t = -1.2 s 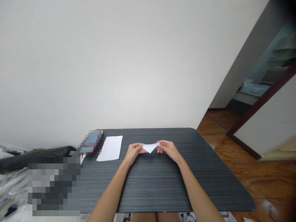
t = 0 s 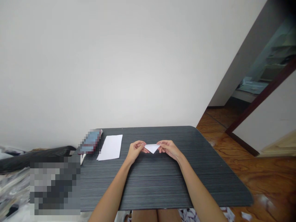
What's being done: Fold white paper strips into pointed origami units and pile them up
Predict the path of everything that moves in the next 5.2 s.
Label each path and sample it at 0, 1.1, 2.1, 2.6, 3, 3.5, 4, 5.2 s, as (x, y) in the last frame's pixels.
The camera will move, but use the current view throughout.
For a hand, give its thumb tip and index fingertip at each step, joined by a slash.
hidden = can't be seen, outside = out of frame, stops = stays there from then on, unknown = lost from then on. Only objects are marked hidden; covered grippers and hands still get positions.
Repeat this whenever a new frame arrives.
folded white paper boat: (153, 148) (150, 145) (152, 141) (149, 141) (149, 142) (148, 142) (148, 145) (151, 147)
left hand: (146, 144)/(146, 144) (144, 149)/(145, 151) (150, 144)/(150, 144) (148, 142)/(149, 141) (146, 140)/(148, 138) (149, 142)/(147, 137) (149, 141)/(149, 142) (151, 152)/(154, 148)
right hand: (160, 145)/(157, 144) (158, 147)/(155, 150) (152, 142)/(151, 143) (150, 141)/(148, 145) (152, 140)/(149, 137) (151, 143)/(149, 136) (150, 145)/(149, 143) (155, 148)/(154, 148)

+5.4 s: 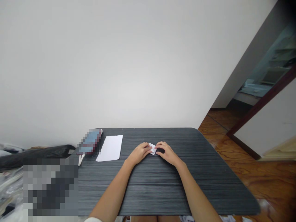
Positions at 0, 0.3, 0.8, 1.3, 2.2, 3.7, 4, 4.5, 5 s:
folded white paper boat: (153, 149) (152, 148) (152, 149) (152, 149) (150, 149) (149, 155) (149, 153) (149, 146) (149, 147)
left hand: (151, 151)/(154, 149) (151, 151)/(154, 149) (148, 149)/(149, 149) (147, 147)/(147, 149) (145, 147)/(146, 147) (149, 151)/(147, 149) (149, 148)/(148, 148) (146, 142)/(148, 145) (151, 146)/(151, 148)
right hand: (157, 152)/(154, 150) (156, 149)/(153, 150) (156, 147)/(156, 150) (157, 147)/(157, 150) (154, 147)/(156, 149) (151, 151)/(151, 149) (150, 148)/(149, 148) (151, 147)/(149, 150) (151, 146)/(152, 151)

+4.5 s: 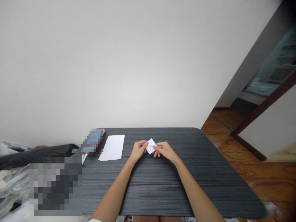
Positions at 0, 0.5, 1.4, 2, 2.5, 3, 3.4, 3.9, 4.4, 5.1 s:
left hand: (149, 142)/(150, 145) (153, 146)/(153, 148) (151, 151)/(153, 151) (149, 148)/(149, 150) (147, 147)/(148, 147) (144, 148)/(151, 146) (150, 147)/(151, 146) (150, 146)/(150, 144) (147, 143)/(149, 141) (151, 145)/(151, 144)
right hand: (153, 147)/(152, 150) (154, 146)/(154, 152) (157, 149)/(153, 150) (155, 147)/(155, 151) (153, 147)/(155, 149) (157, 147)/(156, 146) (154, 146)/(154, 147) (152, 145)/(152, 148) (151, 142)/(148, 140) (151, 144)/(150, 144)

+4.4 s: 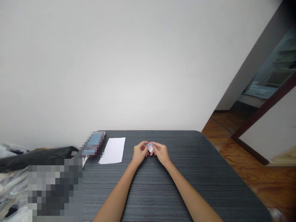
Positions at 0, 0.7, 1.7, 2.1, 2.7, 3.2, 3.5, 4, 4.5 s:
folded white paper boat: (150, 147) (151, 148) (154, 152) (152, 151) (152, 150) (154, 153) stops
left hand: (148, 146)/(150, 144) (152, 148)/(152, 147) (154, 147)/(158, 156) (153, 151)/(153, 145) (151, 149)/(153, 146) (153, 150)/(153, 147) stops
right hand: (152, 145)/(149, 143) (153, 147)/(152, 147) (153, 146)/(152, 149) (152, 147)/(151, 147) (153, 147)/(151, 144) (154, 151)/(152, 150) stops

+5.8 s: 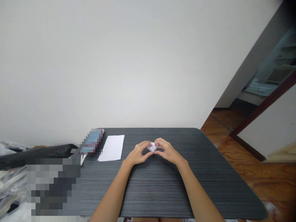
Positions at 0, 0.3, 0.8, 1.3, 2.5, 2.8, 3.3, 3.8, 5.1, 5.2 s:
folded white paper boat: (153, 147) (153, 148) (153, 147) (152, 145) (151, 148) (151, 148) (162, 145) (188, 142) stops
left hand: (151, 152)/(154, 146) (152, 153)/(155, 147) (152, 151)/(153, 149) (151, 147)/(150, 142) (147, 146)/(148, 150) (146, 147)/(146, 154) (140, 152)/(142, 147) (118, 163)/(121, 152) (122, 160)/(121, 153) (122, 159)/(120, 153)
right hand: (155, 152)/(155, 148) (156, 151)/(156, 151) (157, 149)/(157, 151) (156, 147)/(159, 148) (157, 144)/(157, 147) (158, 147)/(156, 148) (172, 148)/(169, 145) (196, 147)/(196, 146) (203, 148)/(202, 147) (202, 147)/(202, 146)

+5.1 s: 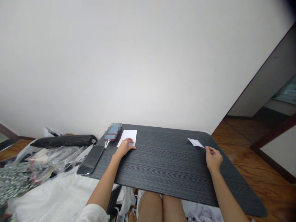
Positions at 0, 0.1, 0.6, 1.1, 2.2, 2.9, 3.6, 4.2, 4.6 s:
white paper sheet: (128, 137) (128, 137) (128, 137) (128, 137) (162, 133) (161, 139) (163, 141) stops
left hand: (136, 148)/(135, 143) (136, 147)/(135, 143) (135, 147)/(134, 142) (134, 146)/(133, 142) (152, 123)/(152, 126) (160, 132)/(160, 134) (160, 134)/(160, 134) (162, 134)/(163, 134) (162, 134)/(163, 133)
right hand: (208, 148)/(207, 147) (207, 147)/(207, 147) (207, 147)/(208, 147) (208, 146)/(208, 146) (170, 129)/(166, 129) (168, 133)/(166, 129) (167, 136)/(167, 134) stops

